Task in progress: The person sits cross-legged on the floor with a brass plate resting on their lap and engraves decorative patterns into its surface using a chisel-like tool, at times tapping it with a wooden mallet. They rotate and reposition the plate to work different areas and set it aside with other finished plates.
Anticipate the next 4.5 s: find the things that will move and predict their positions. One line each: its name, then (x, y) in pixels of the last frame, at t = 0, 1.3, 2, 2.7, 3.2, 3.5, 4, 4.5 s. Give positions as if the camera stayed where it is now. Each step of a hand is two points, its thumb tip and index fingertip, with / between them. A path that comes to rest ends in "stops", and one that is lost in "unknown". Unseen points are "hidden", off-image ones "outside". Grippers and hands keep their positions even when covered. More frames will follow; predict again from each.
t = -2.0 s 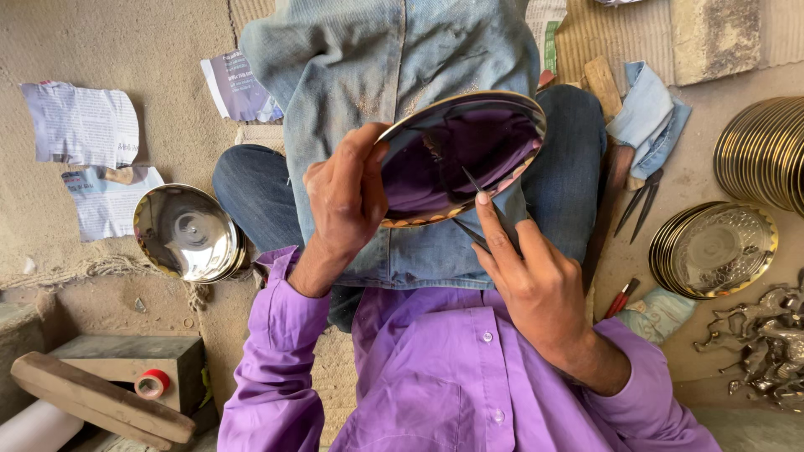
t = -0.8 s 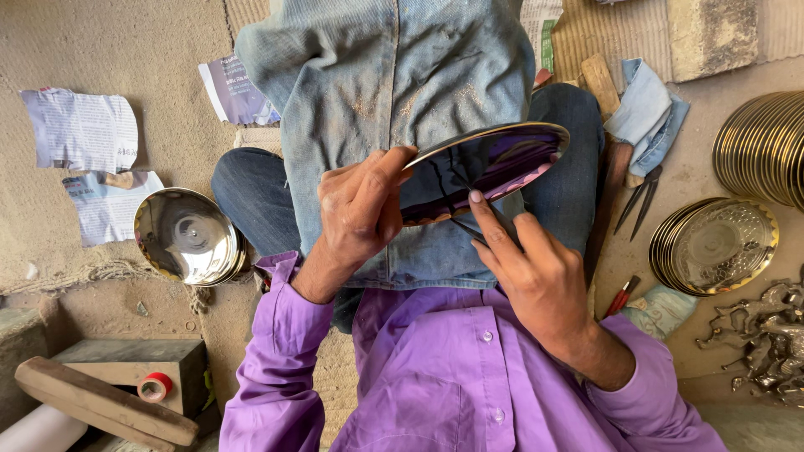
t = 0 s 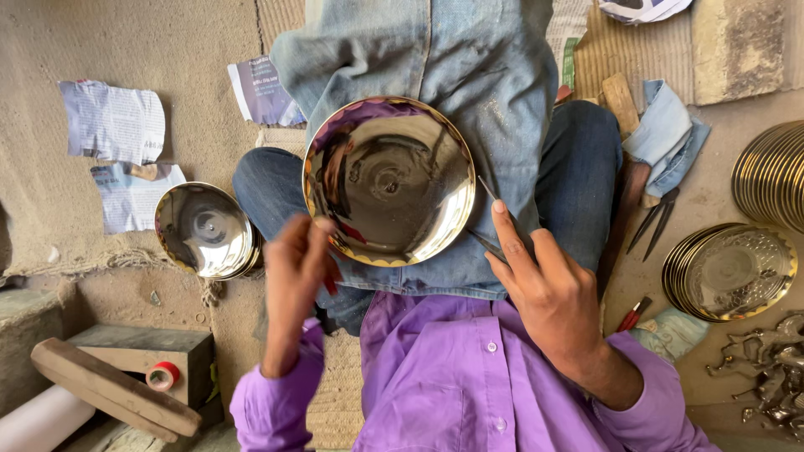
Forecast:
plain shiny brass plate: (389, 181) (468, 175) (482, 181) (496, 184) (500, 190) (497, 189) (424, 171) (427, 171)
small steel divider compass: (505, 232) (507, 237) (505, 237) (507, 238) (508, 240) (510, 241) (544, 268) (603, 294)
left hand: (326, 220)/(332, 242) (406, 156)/(419, 132) (419, 159)/(434, 143) (443, 177)/(456, 148) (431, 191)/(465, 154) (441, 187)/(454, 150) (354, 173)/(349, 176) (407, 271)/(410, 255)
right hand: (490, 259)/(495, 205) (488, 259)/(492, 210) (486, 261)/(489, 213) (487, 260)/(490, 213) (488, 258)/(491, 216) (491, 258)/(498, 212) (523, 277)/(553, 229) (575, 314)/(636, 241)

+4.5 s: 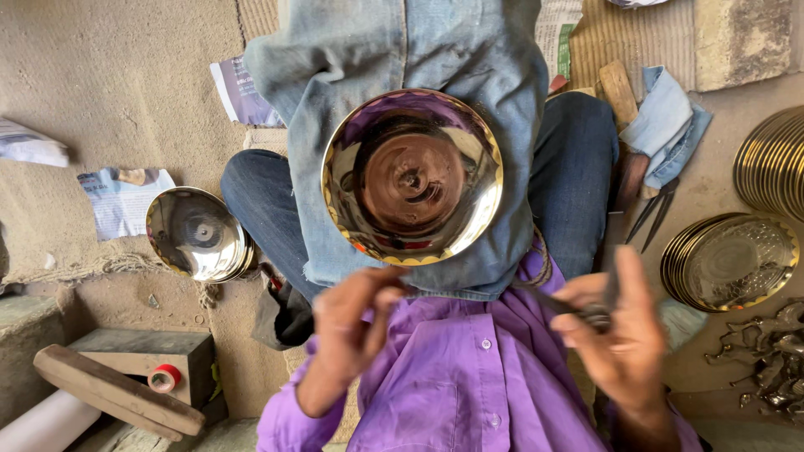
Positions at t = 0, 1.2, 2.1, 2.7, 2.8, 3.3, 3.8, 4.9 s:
small steel divider compass: (593, 305) (679, 182) (675, 175) stops
large steel divider compass: (655, 212) (655, 212) (633, 291) (514, 401) (519, 411) (510, 427) (490, 439) outside
left hand: (395, 280)/(398, 264) (404, 276)/(409, 267) (511, 343)/(519, 312) (488, 415)/(480, 392) (489, 422)/(478, 400) (488, 436)/(485, 415) (480, 445)/(475, 432) (365, 276)/(361, 268)
right hand: (567, 318)/(629, 245) (647, 181)/(698, 156) (671, 295)/(632, 314) (518, 404)/(516, 389) (522, 427)/(525, 408) (537, 437)/(527, 423) outside/(554, 437) outside

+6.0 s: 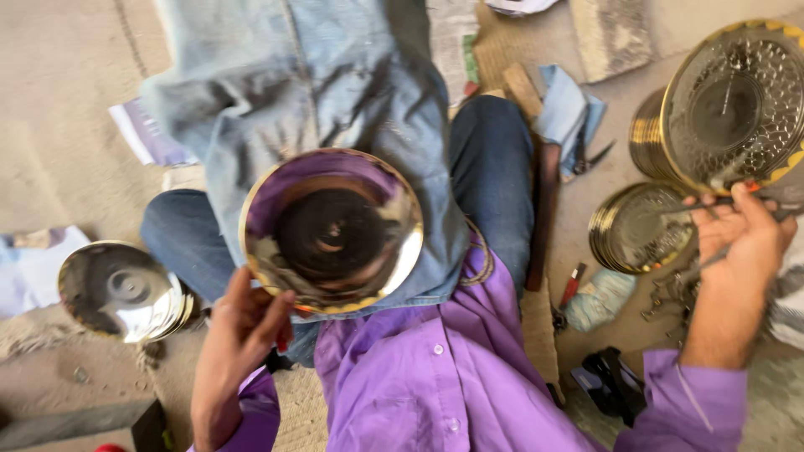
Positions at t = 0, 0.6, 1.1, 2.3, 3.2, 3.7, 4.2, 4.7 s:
plain shiny brass plate: (332, 231) (353, 255) stops
engraved brass plate: (739, 108) (346, 21) (327, 30) (318, 36) (307, 20) (330, 34) stops
large steel divider compass: (735, 226) (512, 92) (628, 53) outside outside outside outside outside
left hand: (288, 293)/(281, 281) (229, 223)/(234, 213) (213, 64)/(215, 52) (209, 49)/(213, 33) (296, 94)/(255, 56) (396, 148)/(355, 70) (396, 141)/(350, 56) (395, 140)/(351, 58)
right hand: (737, 178)/(753, 176) (460, 70)/(446, 36) (724, 4)/(659, 10) outside outside outside outside outside

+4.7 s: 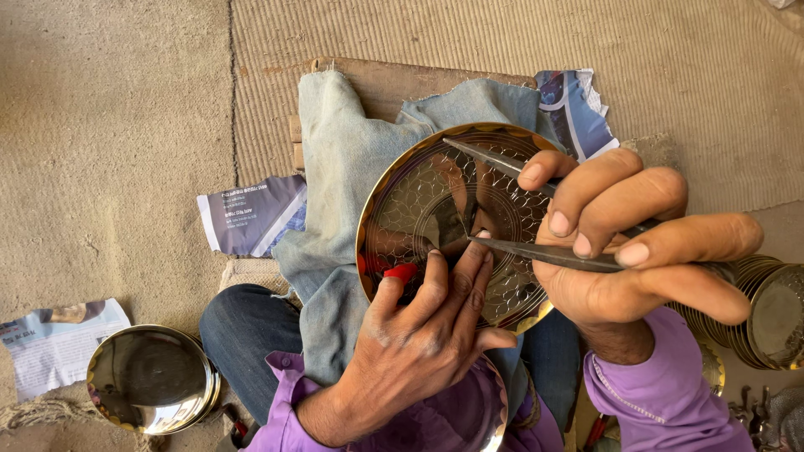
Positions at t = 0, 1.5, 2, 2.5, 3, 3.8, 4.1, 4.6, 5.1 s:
engraved brass plate: (462, 230) (475, 240) (476, 238) (477, 235) (477, 236) (477, 236) (477, 234) (477, 234) (468, 238)
large steel divider compass: (597, 235) (575, 213) (575, 209) (574, 199) stops
left hand: (509, 332)/(478, 253) (497, 248)/(456, 171) (496, 240)/(450, 166) (495, 239)/(449, 162) (497, 236)/(449, 162) (496, 239)/(447, 161) (495, 239)/(446, 162) (493, 238)/(445, 162) (383, 217)/(358, 161)
right hand: (731, 308)/(637, 240) (508, 199)/(575, 206) (505, 196)/(570, 206) (507, 177)/(571, 190) (506, 173)/(568, 190) (505, 176)/(565, 190) (502, 175)/(562, 188) (504, 176)/(565, 189) (499, 182)/(566, 190)

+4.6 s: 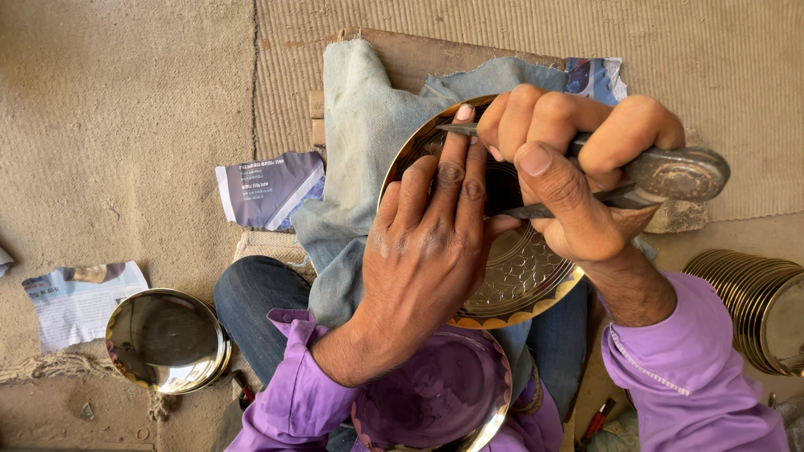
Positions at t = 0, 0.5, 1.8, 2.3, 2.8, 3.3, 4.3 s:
large steel divider compass: (598, 171) (598, 176) (599, 181) (602, 180) (602, 178) (605, 190) (559, 220)
left hand: (510, 218)/(467, 137) (402, 189)/(383, 129) (450, 192)/(464, 132) (446, 194)/(464, 131) (421, 213)/(450, 178) (386, 193)/(392, 180) (386, 189)/(368, 172)
right hand: (530, 149)/(591, 164) (524, 155)/(592, 166) (527, 158)/(591, 173) (525, 156)/(592, 170) (526, 150)/(599, 159) (540, 154)/(600, 172) (582, 241)/(597, 218)

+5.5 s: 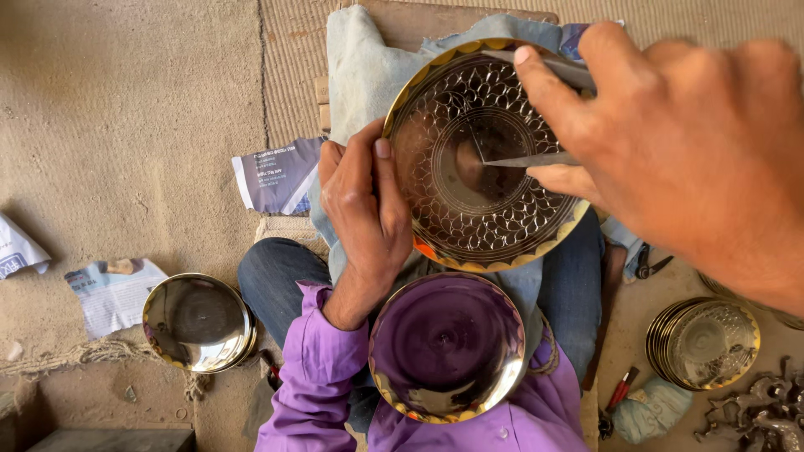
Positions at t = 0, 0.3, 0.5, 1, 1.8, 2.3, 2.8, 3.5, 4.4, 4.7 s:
engraved brass plate: (487, 156) (489, 158) (486, 171) (489, 174) (493, 152) (490, 158) (494, 161) (494, 160) (490, 159) (488, 147)
large steel divider compass: (565, 116) (501, 110) (441, 123) (440, 112) (534, 130) (577, 126) (558, 102) (553, 103) (558, 95) (550, 100)
left hand: (380, 142)/(382, 124) (377, 140)/(381, 123) (375, 142)/(382, 124) (377, 143)/(386, 122) (381, 140)/(385, 119) (449, 176)/(450, 141) (451, 177)/(442, 115) (449, 175)/(439, 113) (461, 181)/(461, 167) (450, 153)/(418, 128)
right hand: (569, 188)/(546, 58) (554, 116)/(476, 89) (504, 111)/(470, 103) (510, 106)/(462, 105) (543, 230)/(520, 185) (653, 154)/(587, 161) (514, 125)/(570, 127) (503, 124)/(573, 123) (512, 119)/(557, 126) (605, 115)/(565, 126)

